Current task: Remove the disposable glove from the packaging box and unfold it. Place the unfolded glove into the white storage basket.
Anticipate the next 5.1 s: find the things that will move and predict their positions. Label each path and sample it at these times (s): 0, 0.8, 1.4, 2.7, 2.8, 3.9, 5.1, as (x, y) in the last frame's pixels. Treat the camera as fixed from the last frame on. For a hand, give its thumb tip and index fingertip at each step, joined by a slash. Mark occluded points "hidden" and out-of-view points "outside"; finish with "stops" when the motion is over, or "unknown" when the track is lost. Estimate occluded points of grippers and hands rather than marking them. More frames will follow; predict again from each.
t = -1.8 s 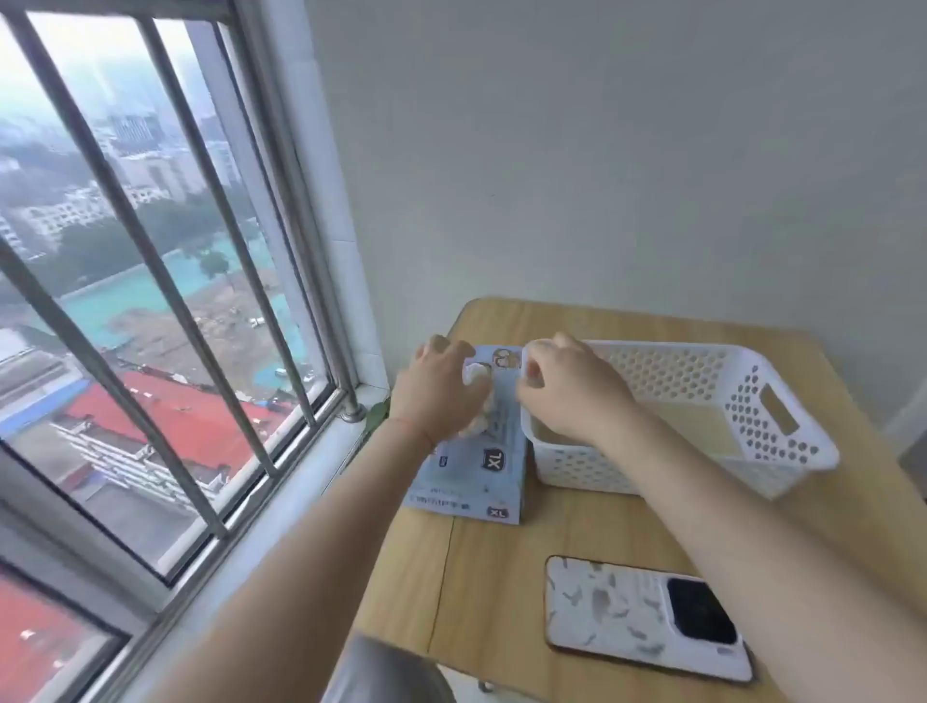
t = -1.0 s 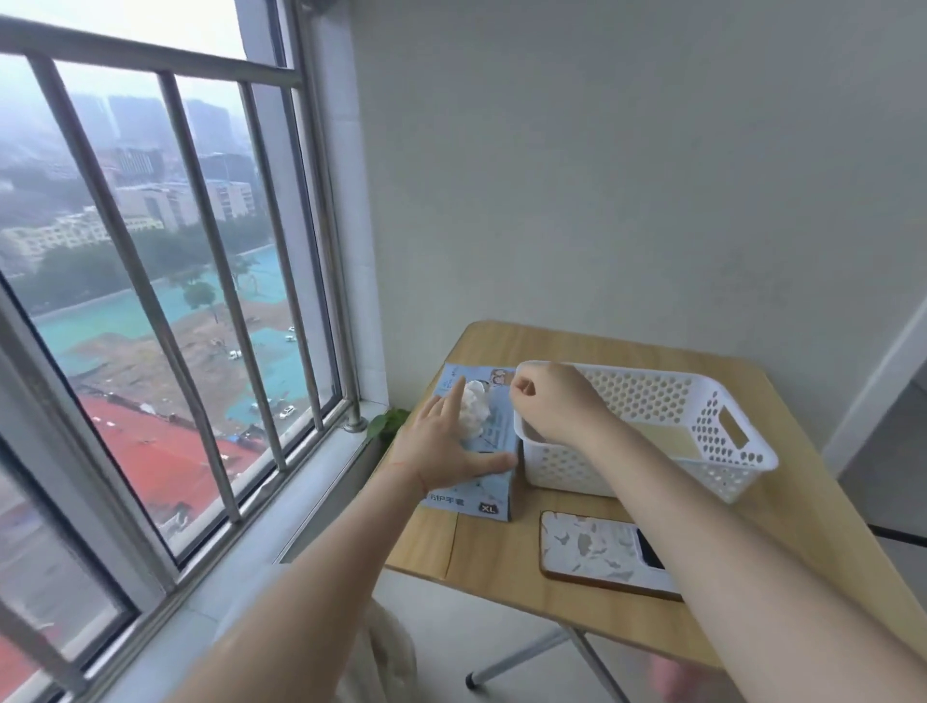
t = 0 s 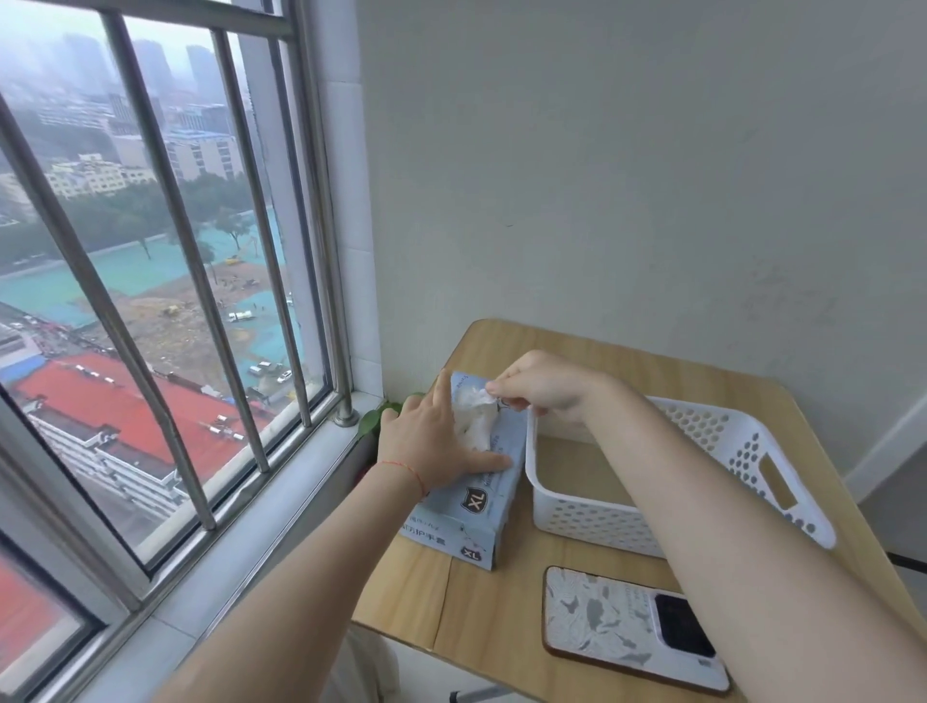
white disposable glove: (477, 412) (475, 388) (492, 358) (555, 408) (555, 406) (523, 392) (616, 469)
left hand: (513, 456)/(445, 365) (464, 357)/(468, 359) (500, 441)/(461, 389) (550, 373)/(563, 381) (548, 376)/(554, 384) (479, 385)/(480, 396) (612, 431)/(606, 432)
right hand: (486, 388)/(506, 402) (476, 350)/(489, 339) (506, 296)/(512, 314) (594, 269)/(563, 309) (591, 287)/(568, 338) (586, 330)/(577, 343) (705, 447)/(695, 450)

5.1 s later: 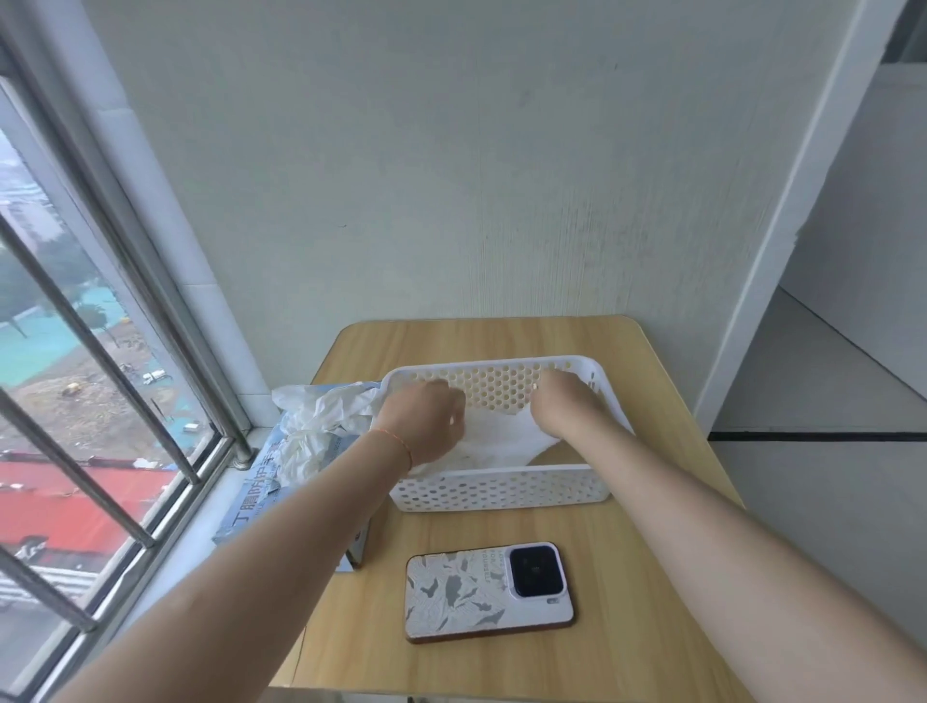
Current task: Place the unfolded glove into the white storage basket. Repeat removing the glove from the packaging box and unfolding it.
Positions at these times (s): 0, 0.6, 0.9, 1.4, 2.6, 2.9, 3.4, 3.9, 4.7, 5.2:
white disposable glove: (492, 438) (455, 362) (433, 358) (480, 436) (505, 447) (461, 459) stops
white disposable glove: (326, 409) (326, 409) (326, 409) (326, 409) (326, 409) (326, 409) (337, 413) (327, 410) (347, 407) (335, 361)
left hand: (457, 408)/(456, 410) (435, 356)/(449, 354) (393, 345)/(404, 353) (455, 391)/(455, 397) (448, 441)/(455, 444) (458, 425)/(444, 434) (293, 414)/(295, 424) (259, 396)/(258, 420) (290, 386)/(284, 381) (295, 405)/(279, 392)
right hand: (549, 398)/(542, 403) (450, 266)/(451, 279) (470, 281)/(476, 286) (534, 407)/(522, 402) (578, 406)/(552, 380) (568, 401)/(536, 370) (353, 374)/(344, 380) (317, 385)/(315, 381) (297, 372)/(304, 370) (302, 281)/(296, 286)

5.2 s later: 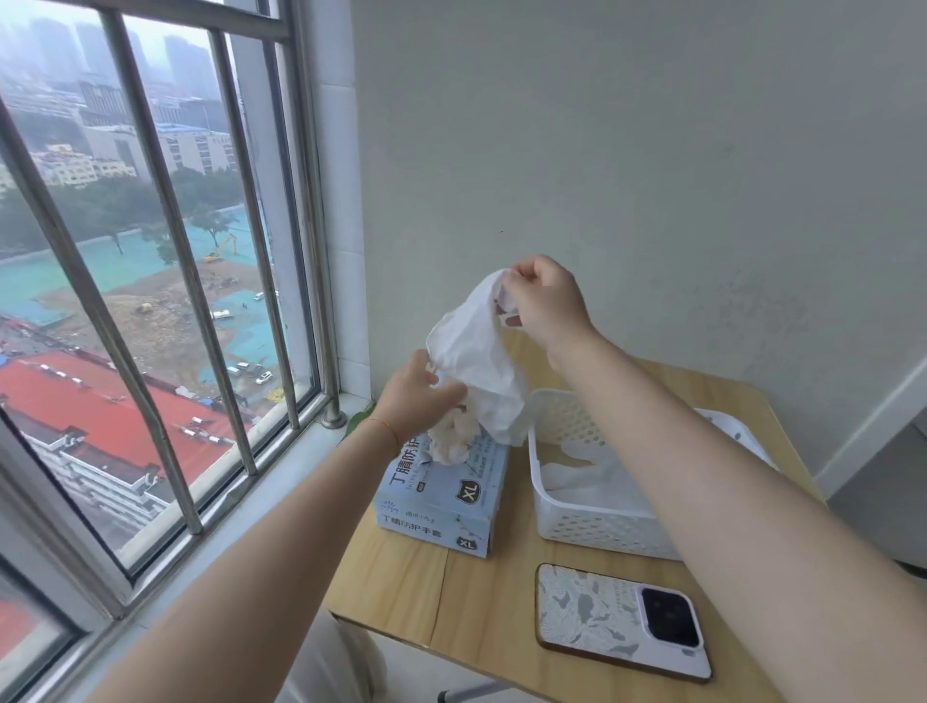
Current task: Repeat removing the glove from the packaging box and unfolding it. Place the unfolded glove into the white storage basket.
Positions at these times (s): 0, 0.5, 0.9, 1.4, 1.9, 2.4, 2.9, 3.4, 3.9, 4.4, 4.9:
white disposable glove: (478, 355) (495, 350) (522, 438) (549, 437) (555, 444) (621, 480) (589, 480) stops
left hand: (462, 388)/(443, 372) (473, 300)/(480, 301) (544, 365)/(531, 350) (544, 391)/(540, 406) (537, 389)/(537, 394) (609, 421)/(625, 415) (618, 488)/(618, 445) (452, 372)/(439, 375) (445, 366)/(447, 374) (482, 355)/(478, 349) (467, 344)/(454, 370)
right hand: (511, 279)/(506, 283) (539, 304)/(530, 323) (540, 381)/(532, 389) (582, 355)/(589, 357) (625, 408)/(623, 423) (711, 458)/(703, 417) (717, 458)/(706, 424) (519, 368)/(502, 363) (508, 364)/(492, 362) (499, 336)/(497, 341) (538, 337)/(524, 332)

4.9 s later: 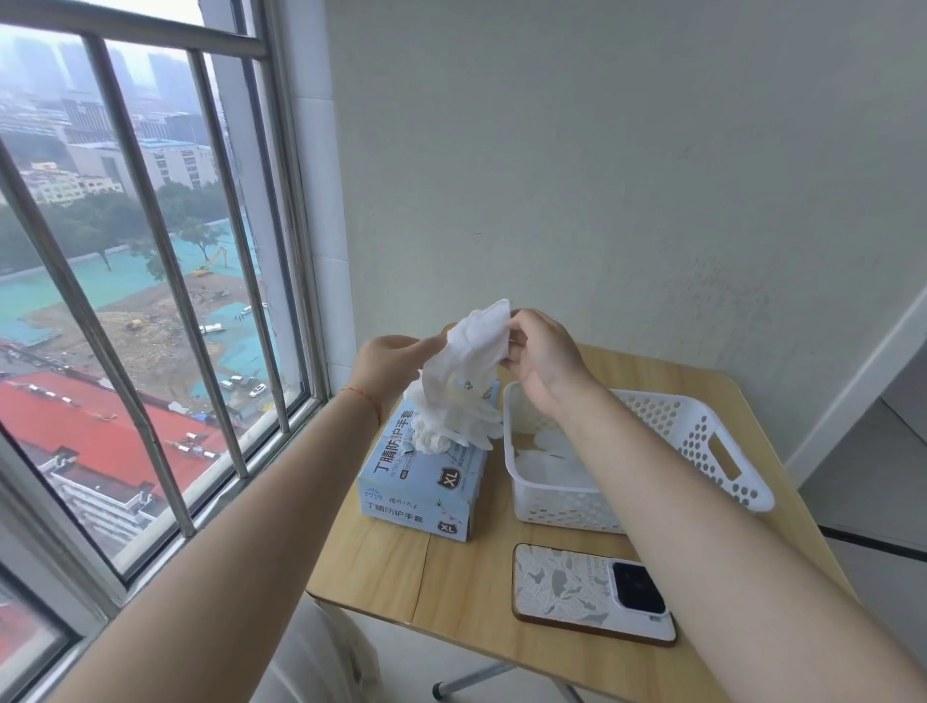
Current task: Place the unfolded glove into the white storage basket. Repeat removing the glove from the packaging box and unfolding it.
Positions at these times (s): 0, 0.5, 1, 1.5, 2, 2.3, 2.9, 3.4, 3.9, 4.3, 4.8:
white disposable glove: (466, 370) (480, 356) (480, 452) (478, 456) (516, 423) (582, 439) (655, 464) (568, 469) stops
white disposable glove: hidden hidden hidden hidden hidden (494, 399) (494, 399) (494, 399) (494, 399) (441, 405) (453, 353)
left hand: (441, 338)/(431, 364) (490, 303)/(495, 300) (513, 394)/(498, 394) (500, 393)/(489, 400) (489, 388)/(479, 387) (539, 405)/(530, 388) (598, 471)/(574, 434) (596, 480)/(585, 443) (454, 365)/(451, 341) (416, 390)/(417, 391) (410, 346)/(422, 351)
right hand: (506, 329)/(493, 325) (535, 272)/(494, 321) (510, 394)/(515, 396) (505, 374)/(525, 386) (573, 369)/(589, 391) (617, 406)/(646, 423) (691, 439)/(676, 413) (709, 456)/(688, 426) (514, 378)/(508, 387) (456, 389)/(456, 392) (478, 321)/(472, 327)

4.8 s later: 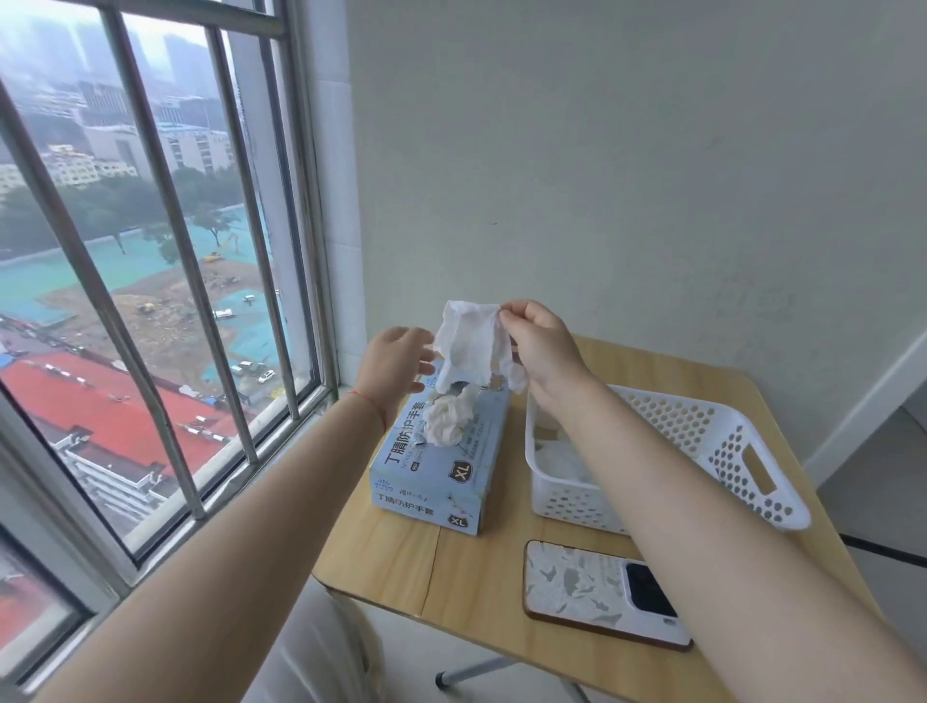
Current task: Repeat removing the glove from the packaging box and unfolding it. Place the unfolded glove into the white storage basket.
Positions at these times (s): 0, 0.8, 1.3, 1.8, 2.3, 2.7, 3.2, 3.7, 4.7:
white disposable glove: (474, 345) (496, 445) (528, 422) (621, 436) (680, 464) (705, 474) (703, 474) (605, 469) (605, 469)
left hand: (425, 336)/(437, 342) (490, 374)/(489, 376) (496, 382)/(492, 391) (560, 384)/(554, 387) (603, 410)/(601, 402) (613, 465)/(598, 437) (576, 438)/(592, 445) (583, 450)/(602, 419) (478, 438)/(444, 369)
right hand: (496, 313)/(489, 319) (510, 338)/(507, 367) (578, 347)/(568, 355) (643, 418)/(643, 425) (700, 446)/(691, 452) (721, 461)/(699, 430) (733, 460)/(705, 445) (725, 455)/(708, 411) (481, 389)/(458, 376)

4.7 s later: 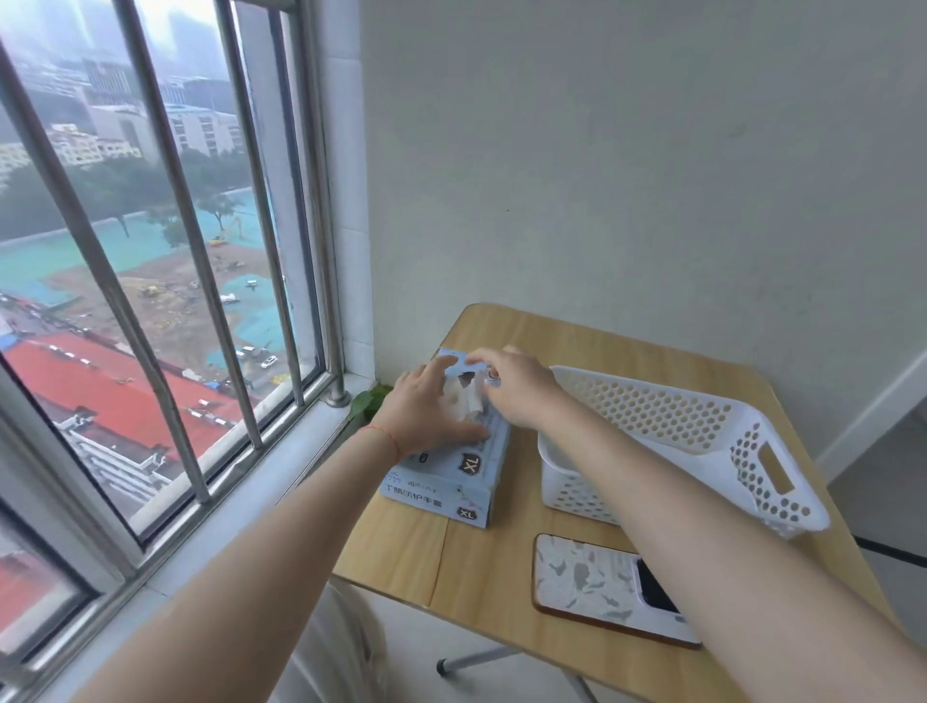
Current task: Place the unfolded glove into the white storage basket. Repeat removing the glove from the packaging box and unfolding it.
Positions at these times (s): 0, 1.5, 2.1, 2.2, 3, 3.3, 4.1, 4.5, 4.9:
white disposable glove: (466, 396) (486, 356) (516, 401) (501, 402) (493, 425) (499, 437) (531, 407) (608, 440) (629, 457)
left hand: (489, 429)/(454, 358) (444, 320)/(454, 320) (513, 344)/(513, 346) (508, 351)/(506, 359) (492, 337)/(488, 347) (524, 363)/(516, 376) (515, 352)/(509, 354) (599, 385)/(591, 382) (607, 391)/(623, 394)
right hand: (491, 379)/(468, 365) (505, 363)/(503, 365) (520, 359)/(520, 347) (536, 346)/(540, 338) (554, 379)/(537, 370) (524, 348)/(523, 362) (598, 375)/(612, 399) (680, 414)/(700, 430) (721, 435)/(713, 431)

